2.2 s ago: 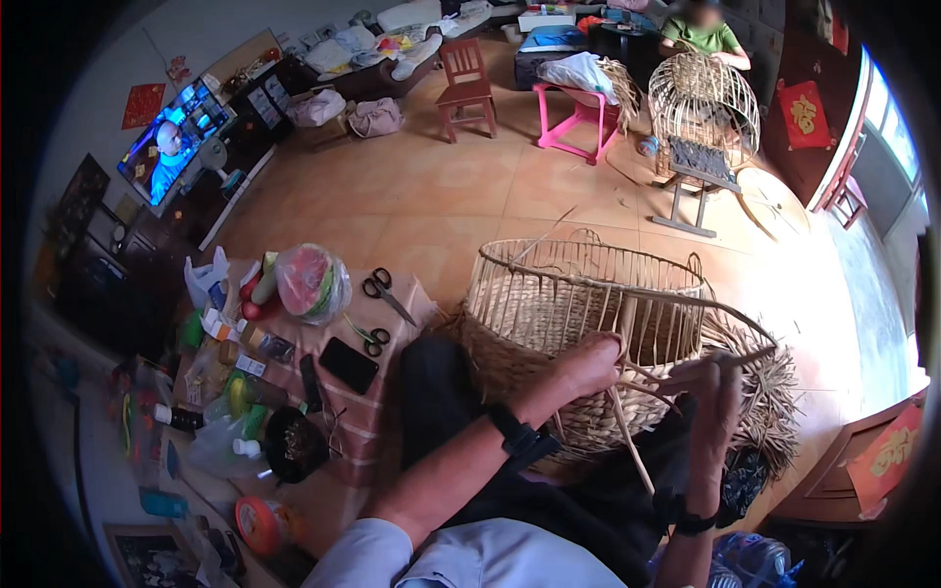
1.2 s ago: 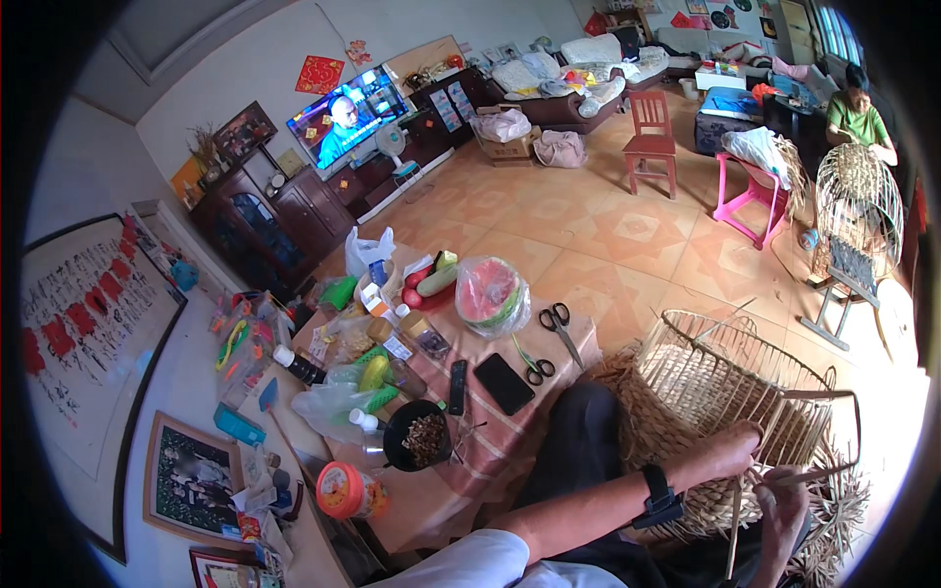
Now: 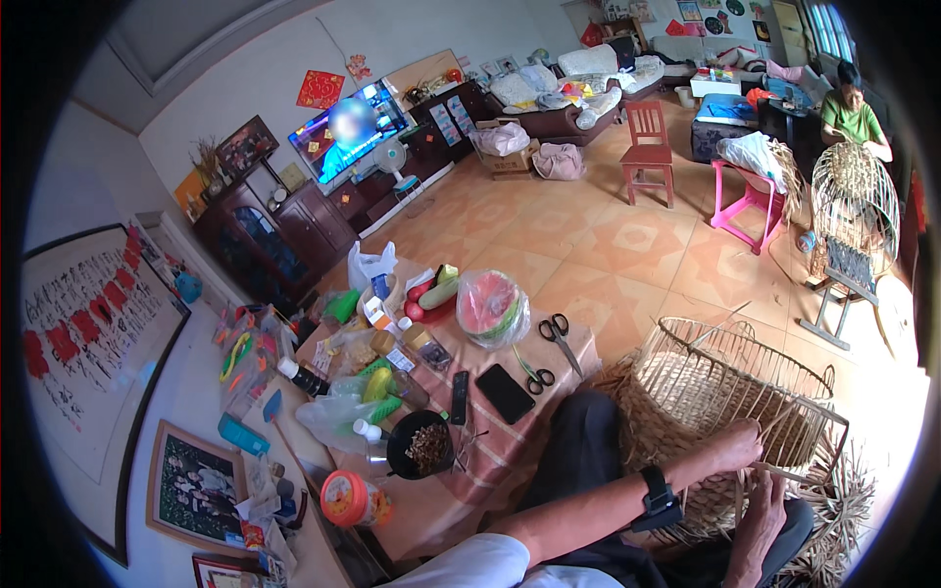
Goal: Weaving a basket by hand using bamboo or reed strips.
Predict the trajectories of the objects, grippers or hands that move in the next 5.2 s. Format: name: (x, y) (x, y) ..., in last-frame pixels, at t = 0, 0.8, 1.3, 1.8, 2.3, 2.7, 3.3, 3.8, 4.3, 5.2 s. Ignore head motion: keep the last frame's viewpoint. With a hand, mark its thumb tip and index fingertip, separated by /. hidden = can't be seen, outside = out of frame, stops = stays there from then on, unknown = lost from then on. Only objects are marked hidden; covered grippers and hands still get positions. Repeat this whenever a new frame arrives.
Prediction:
thin reed strip: (820, 482) (805, 488) (819, 462) (813, 470) (717, 451) (760, 471) (801, 499) (811, 518) hidden hidden
wide reed strip: (738, 507) (736, 502) (738, 526) (737, 520) (726, 490) (726, 490) (747, 543) (755, 526) (747, 544) (795, 527)
left hand: (750, 454)/(749, 453) (752, 457)/(753, 448) (751, 468)/(745, 466) (751, 468)/(742, 469) (700, 443)/(708, 441) (670, 448)/(686, 433) (750, 460)/(752, 455) (752, 464)/(755, 451) (746, 470)/(743, 467) (743, 460)/(763, 446)
right hand: (760, 495)/(763, 472) (751, 506)/(757, 473) (761, 482)/(771, 468) (757, 481)/(768, 470) (749, 475)/(760, 477) (813, 504)/(815, 507) (823, 500)/(825, 496) (768, 472)/(775, 475) (822, 510)/(822, 509) (773, 507)/(777, 498)

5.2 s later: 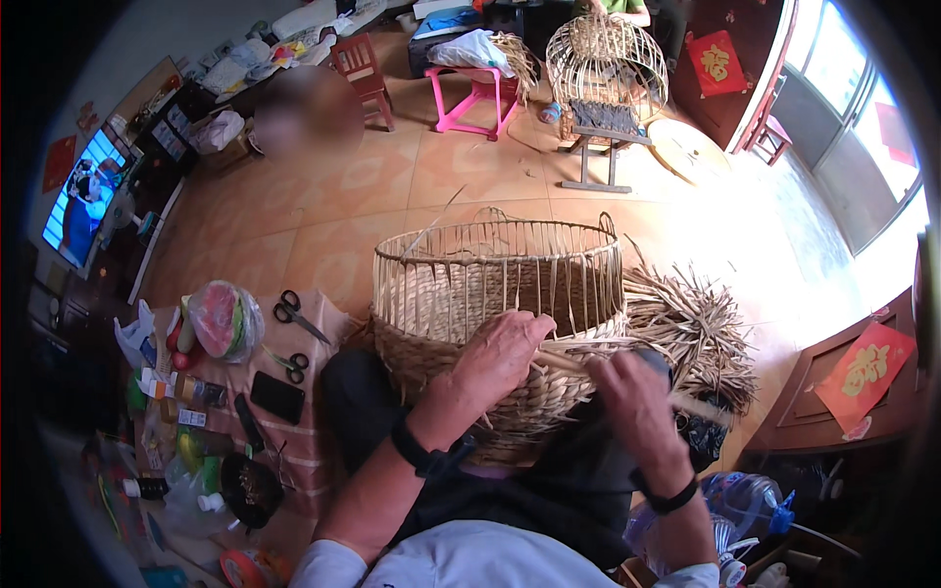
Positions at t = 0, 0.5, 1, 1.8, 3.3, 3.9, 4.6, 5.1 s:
wide reed strip: (647, 387) (638, 303) (626, 212) (498, 217) (541, 253) (555, 271) (545, 283) (470, 300)
left hand: (533, 350)/(548, 328) (554, 350)/(549, 342) (565, 362)/(557, 339) (561, 346)/(555, 331) (580, 344)/(571, 332) (579, 344)/(572, 332) (578, 339)/(567, 342) (485, 334)/(472, 346)
right hand: (603, 379)/(602, 369) (577, 340)/(587, 344) (587, 279)/(588, 282) (576, 304)/(568, 276) (588, 323)/(593, 333) (620, 332)/(621, 333) (609, 303)/(611, 313) (540, 334)/(552, 328)

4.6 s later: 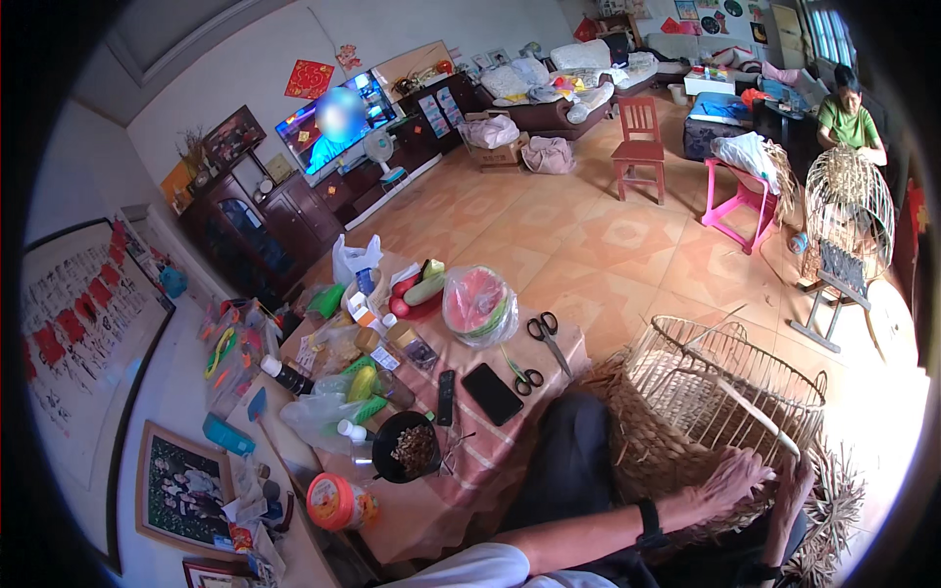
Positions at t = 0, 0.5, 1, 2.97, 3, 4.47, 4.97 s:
thin reed strip: hidden hidden (782, 504) (822, 435) (823, 431) (697, 391) (724, 424)
wide reed strip: (757, 415) (710, 403) (707, 404) (736, 500) (730, 493) (705, 499) (713, 513)
left hand: (761, 474)/(752, 473) (710, 437)/(693, 441) (682, 427)/(696, 419) (702, 451)/(703, 440) (702, 451)/(704, 440) (678, 457)/(695, 434) (693, 444)/(715, 440)
right hand: (791, 455)/(788, 464) (742, 456)/(753, 455) (726, 465)/(734, 458) (755, 517)/(763, 491) (751, 504)/(764, 479) (724, 485)/(728, 478) (752, 481)/(739, 501)

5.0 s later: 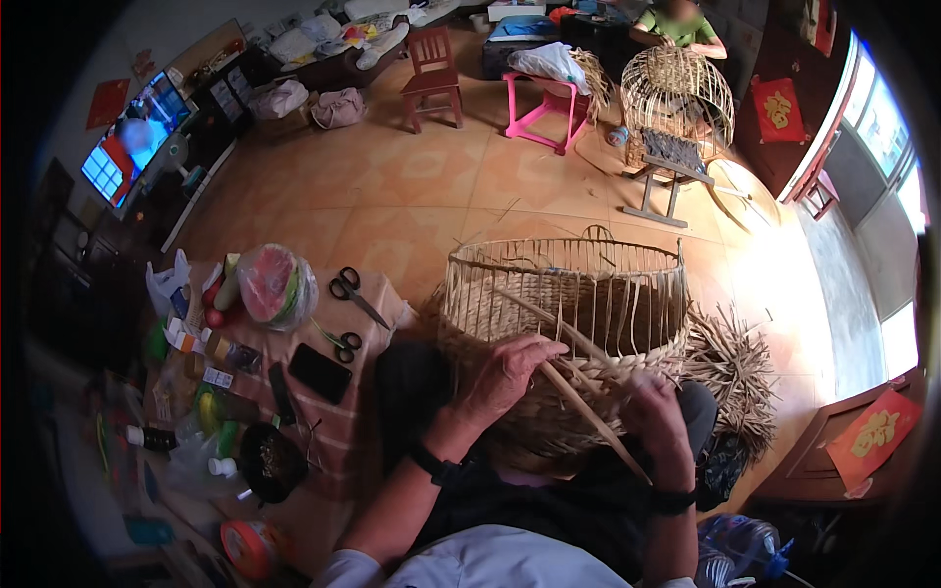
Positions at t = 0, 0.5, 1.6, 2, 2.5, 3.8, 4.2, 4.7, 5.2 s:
woven reed basket: (563, 338) (564, 335) (574, 341) (589, 340) (581, 338) (589, 339) (572, 337) (581, 328) (590, 324)
thin reed strip: (566, 326) (604, 361) (656, 380) (671, 402) (663, 402) (664, 392) (650, 384) (645, 379) (661, 382)
wide reed strip: (595, 420) (596, 421) (575, 446) (558, 467) (543, 471) (560, 454) (568, 457) (587, 422) (617, 421)
dried reed strip: hidden hidden hidden hidden (681, 413) (695, 432) (694, 412) (701, 405) (709, 396)
left hand: (539, 357)/(562, 346) (560, 358)/(571, 351) (510, 350)/(506, 344) (493, 346)/(495, 340) (487, 348)/(487, 341) (503, 347)/(502, 342) (510, 359)/(506, 355) (544, 354)/(541, 346) (551, 356)/(553, 349)
right hand: (626, 376)/(620, 400) (654, 416)/(639, 425) (653, 466)/(652, 470) (625, 487)/(628, 486) (640, 411)/(643, 409) (670, 459)/(679, 455) (631, 385)/(631, 379) (670, 101)/(645, 113) unknown

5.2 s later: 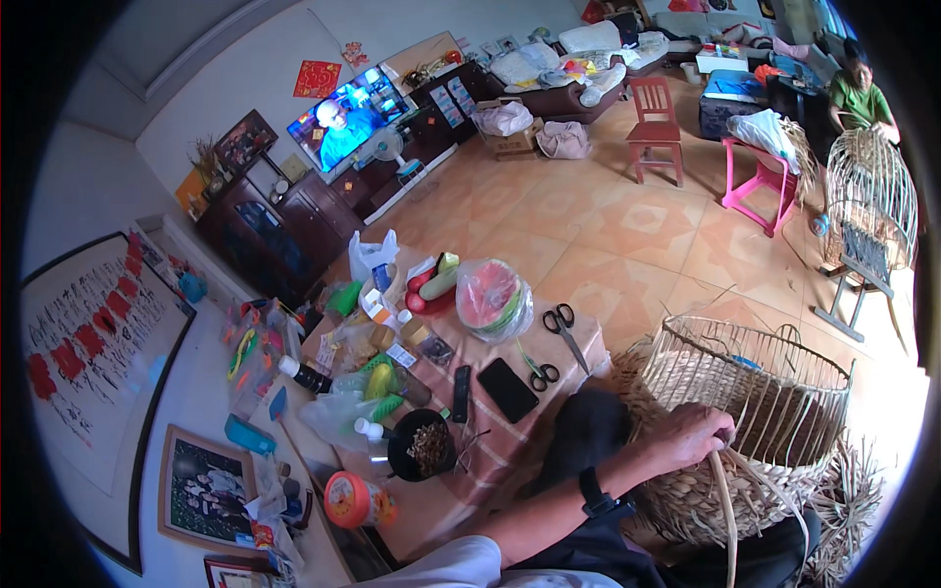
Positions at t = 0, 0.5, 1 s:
woven reed basket: (743, 423) (713, 422) (717, 423)
thin reed strip: (776, 492) (755, 479) (733, 456)
dried reed strip: (800, 515) (817, 505) (790, 532)

